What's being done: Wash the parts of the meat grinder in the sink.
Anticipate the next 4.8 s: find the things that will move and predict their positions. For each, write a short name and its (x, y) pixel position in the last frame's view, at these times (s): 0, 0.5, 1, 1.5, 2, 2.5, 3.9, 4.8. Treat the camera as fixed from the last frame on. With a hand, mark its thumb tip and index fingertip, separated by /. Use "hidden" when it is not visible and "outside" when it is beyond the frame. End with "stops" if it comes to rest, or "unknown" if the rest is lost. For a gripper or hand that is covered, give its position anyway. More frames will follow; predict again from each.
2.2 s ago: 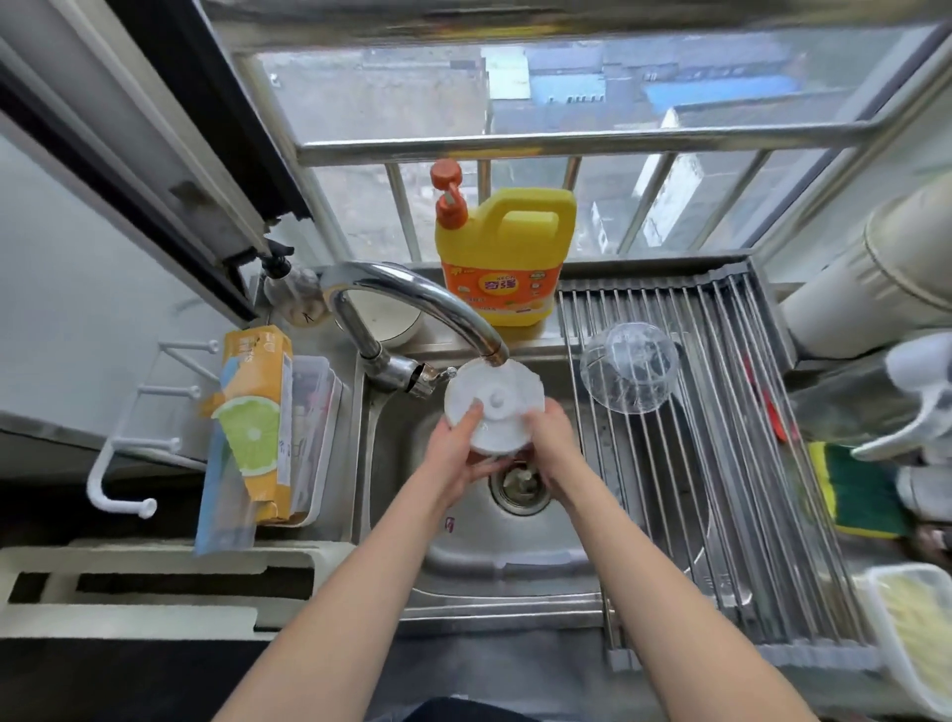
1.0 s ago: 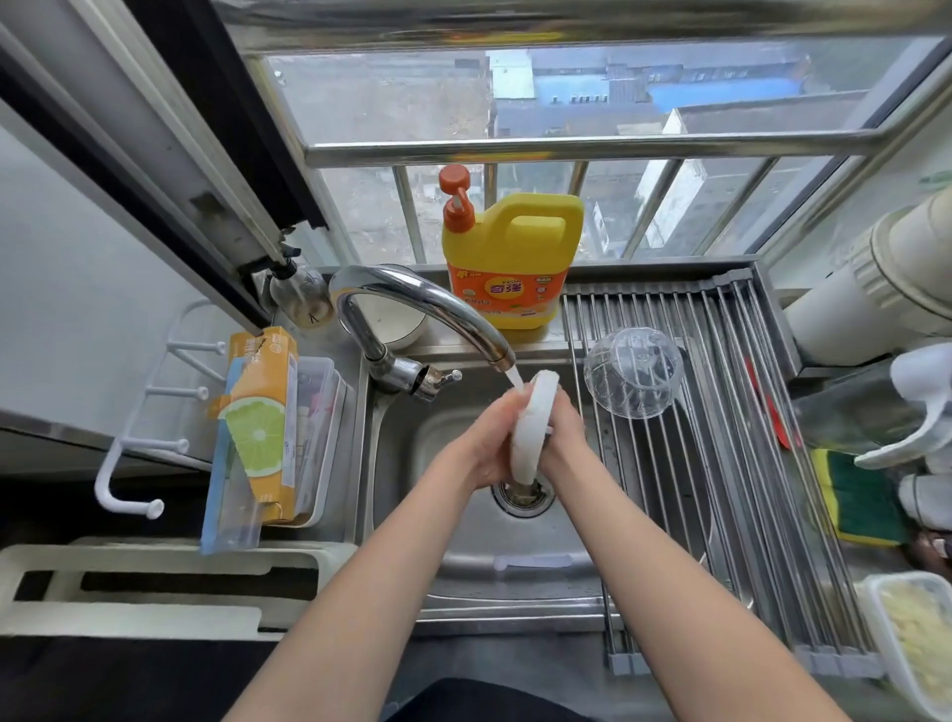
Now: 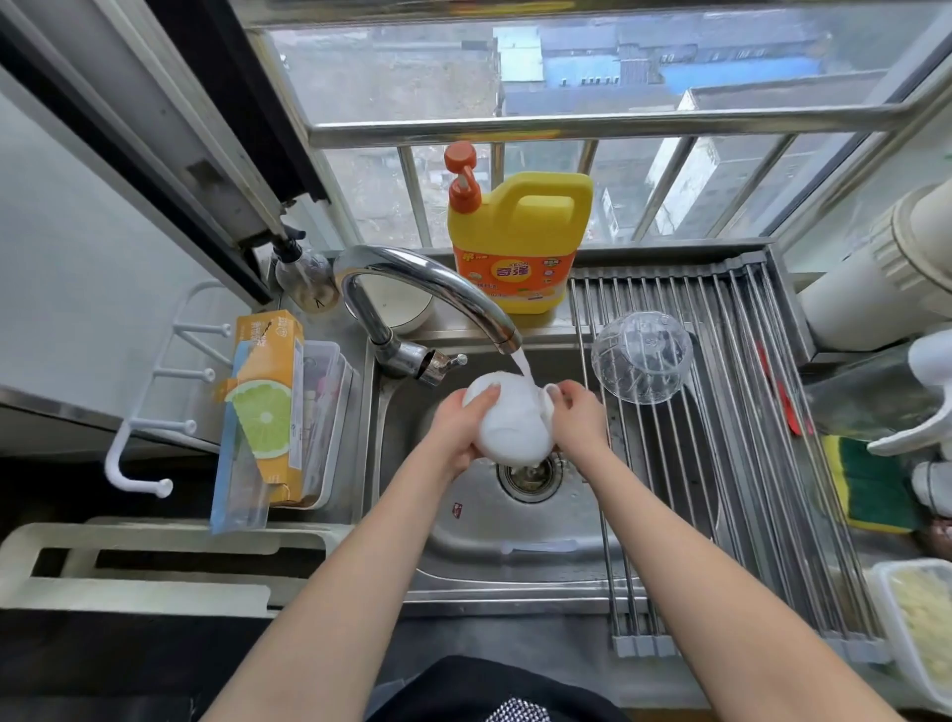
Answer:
white round grinder lid: (510, 420) (490, 414) (507, 401) (524, 385) (521, 407) (507, 400) (499, 419) (510, 411)
left hand: (497, 385)/(496, 390) (492, 386)/(482, 385) (496, 387)/(500, 395) (486, 364)/(490, 371) (485, 371)/(494, 390) (478, 384)/(511, 403) (479, 375)/(484, 369) (468, 351)/(517, 380)
right hand: (553, 388)/(545, 397) (521, 369)/(511, 374) (540, 375)/(515, 374) (575, 353)/(565, 363) (567, 347)/(522, 389) (534, 350)/(537, 380) (524, 380)/(511, 368) (549, 354)/(520, 376)

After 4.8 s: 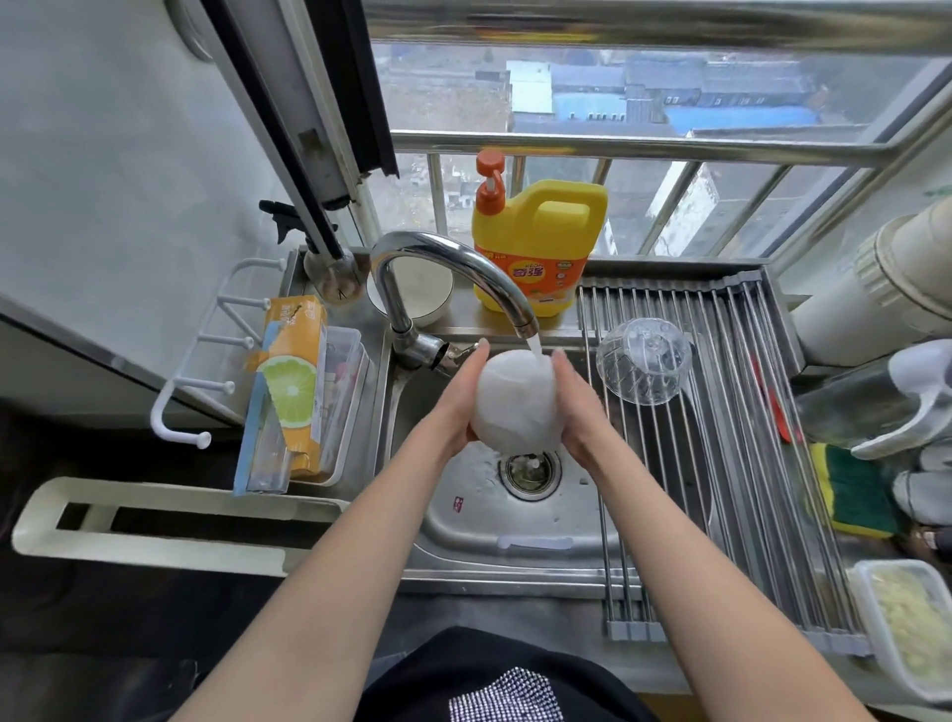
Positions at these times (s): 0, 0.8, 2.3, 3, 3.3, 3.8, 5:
white round grinder lid: (519, 402) (553, 382) (597, 511) (671, 466) (689, 466) stops
small white plastic spoon: (535, 543) (535, 543) (535, 543) (535, 543) (535, 543) (535, 543) (533, 427)
left hand: (484, 342)/(527, 373) (563, 365)/(573, 364) (568, 436)/(567, 459) (520, 437)/(534, 445) (503, 442)/(518, 446) (480, 436)/(486, 436) (526, 436)/(541, 448)
right hand: (559, 349)/(529, 370) (548, 327)/(575, 328) (557, 505)/(575, 413) (623, 422)/(665, 403) (615, 442)/(682, 402) (537, 513)/(524, 500) (538, 386)/(532, 383)

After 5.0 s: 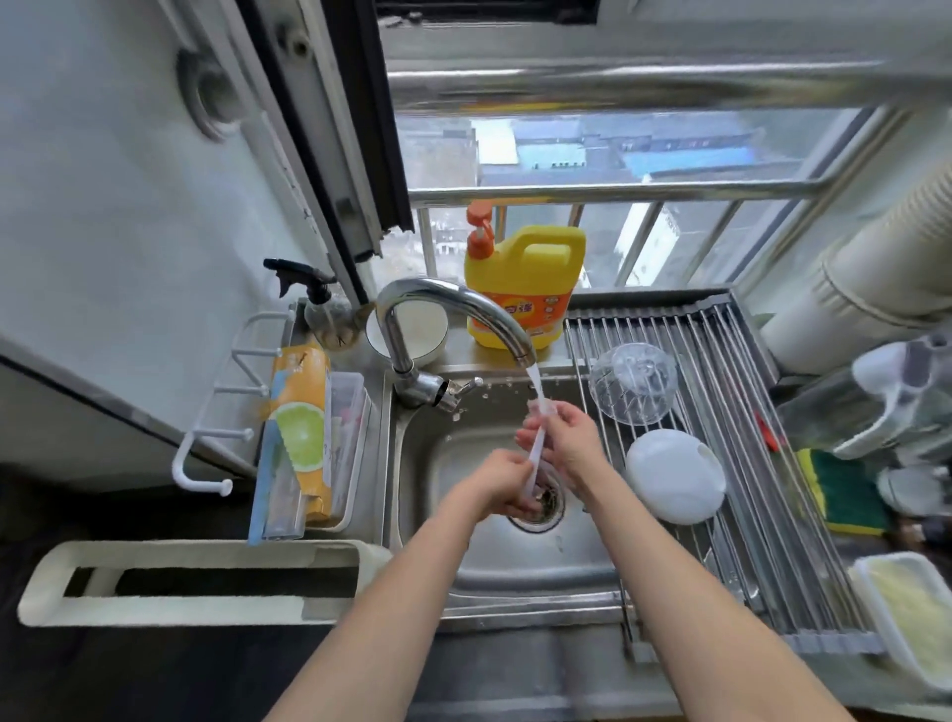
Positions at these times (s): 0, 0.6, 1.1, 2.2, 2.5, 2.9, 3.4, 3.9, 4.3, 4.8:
small white plastic spoon: (535, 454) (537, 410) (539, 377) (656, 511) (670, 542) (669, 500) stops
grinder blade with white shaft: (536, 496) (536, 496) (536, 496) (536, 496) (536, 496) (536, 494) (536, 492) (536, 490) (538, 475) (548, 430)
left hand: (531, 463)/(546, 473) (548, 426)/(546, 434) (552, 413)/(561, 402) (604, 515)/(605, 511) (609, 540)/(618, 536) (610, 494)/(607, 487) (510, 446)/(514, 452) (472, 480)/(469, 475) (456, 472)/(458, 470) (499, 424)/(516, 442)
right hand: (538, 414)/(531, 411) (533, 385)/(516, 376) (522, 371)/(526, 387) (683, 499)/(688, 502) (699, 537)/(703, 532) (693, 496)/(693, 492) (545, 515)/(540, 505) (538, 506)/(540, 483) (545, 471)/(542, 470) (545, 434)/(534, 432)

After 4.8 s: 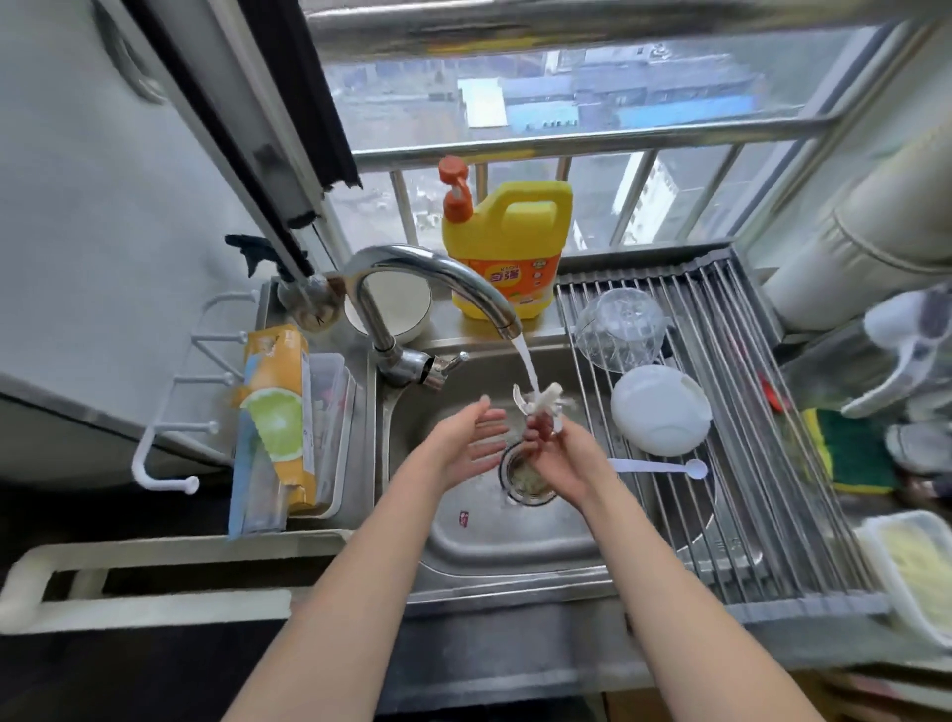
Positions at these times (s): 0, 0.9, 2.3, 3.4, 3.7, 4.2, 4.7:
grinder blade with white shaft: (540, 405) (511, 383) (517, 388) (511, 388) (521, 401) (511, 398) (514, 392)
left hand: (489, 401)/(508, 418) (492, 383)/(494, 384) (483, 395)/(495, 405) (485, 399)/(501, 383) (520, 381)/(515, 387) (451, 387)/(472, 395) (461, 368)/(478, 362)
right hand: (537, 408)/(525, 407) (514, 384)/(505, 372) (530, 410)/(523, 390) (517, 373)/(536, 380) (530, 391)/(547, 394) (528, 395)/(518, 391) (536, 391)/(520, 387)

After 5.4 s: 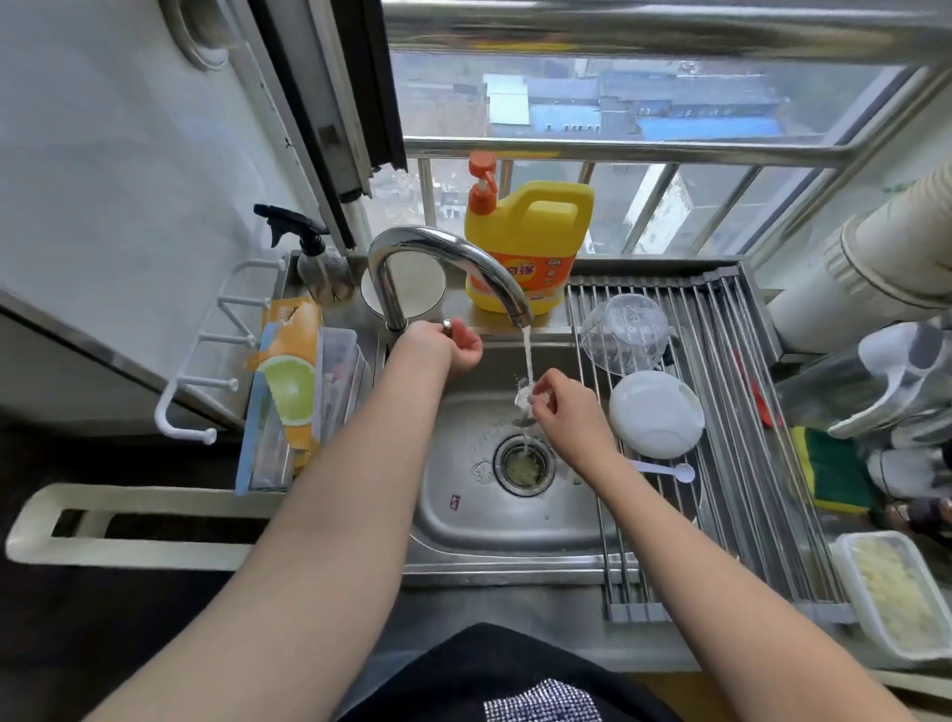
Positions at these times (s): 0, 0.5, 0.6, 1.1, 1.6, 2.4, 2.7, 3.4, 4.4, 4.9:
clear plastic grinder bowl: (625, 333) (625, 333) (625, 333) (625, 333) (622, 332) (480, 410) (462, 412) (497, 427) (511, 428) (504, 429)
grinder blade with white shaft: (527, 399) (554, 414) (585, 424) (652, 500) (655, 495) (655, 495) (652, 501) (644, 514) (494, 431) (489, 447)
left hand: (450, 337)/(456, 320) (503, 408)/(515, 420) (508, 415)/(524, 426) (544, 432)/(560, 441) (506, 405)/(520, 409) (436, 423)/(452, 383) (423, 453)/(482, 391) (488, 468)/(469, 412) (477, 401)/(511, 417) (473, 405)/(496, 423)
right hand: (535, 398)/(534, 396) (553, 417)/(550, 423) (559, 426)/(557, 435) (640, 484)/(646, 485) (588, 356)/(628, 305) (561, 406)/(560, 390) (624, 439)/(618, 420) (623, 502)/(623, 496) (502, 416)/(491, 416) (500, 436)/(496, 431)

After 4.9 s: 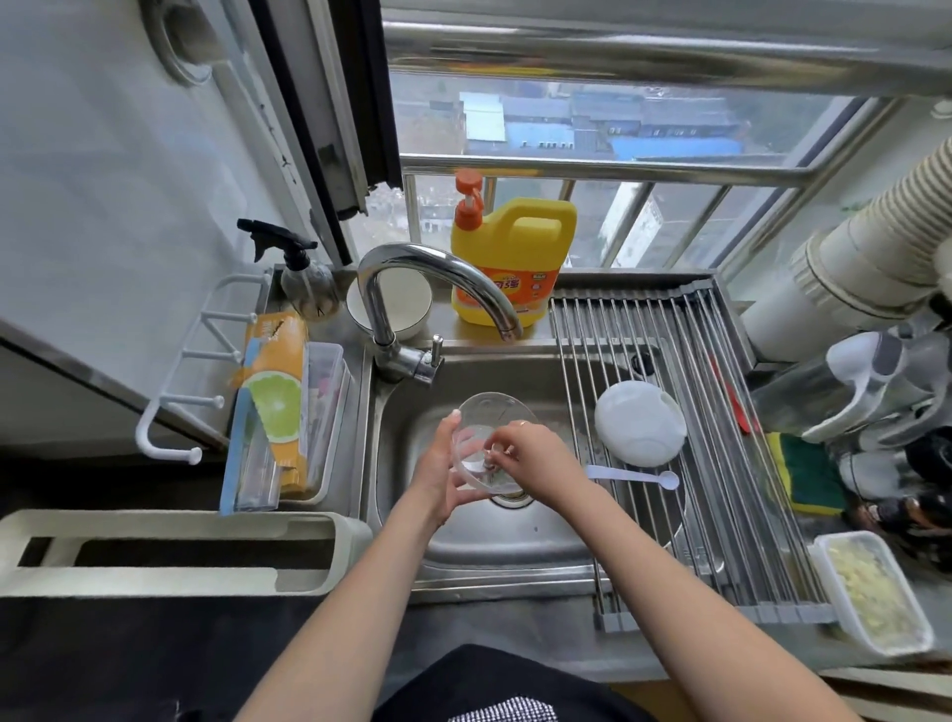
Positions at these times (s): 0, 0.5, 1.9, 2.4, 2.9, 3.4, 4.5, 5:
white round grinder lid: (640, 423) (640, 423) (596, 383) (517, 399) (459, 452) (446, 437) (479, 421) (477, 456)
clear plastic grinder bowl: (494, 441) (499, 443) (464, 429) (448, 431) (434, 464) hidden (467, 460) (464, 492)
grinder blade with white shaft: (482, 460) (483, 458) (462, 438) (447, 440) hidden hidden hidden hidden
left hand: (463, 417)/(486, 435) (466, 416)/(487, 435) (432, 404)/(461, 413) (407, 400)/(439, 411) (438, 405)/(480, 433) (448, 394)/(478, 413) (455, 402)/(480, 408) (472, 435)/(452, 428)
right hand: (491, 448)/(487, 444) (493, 451)/(486, 445) (560, 422)/(585, 349) (489, 439)/(510, 350) (467, 509)/(428, 408) (447, 497)/(427, 378) (446, 413)/(505, 386) (637, 470)/(622, 453)

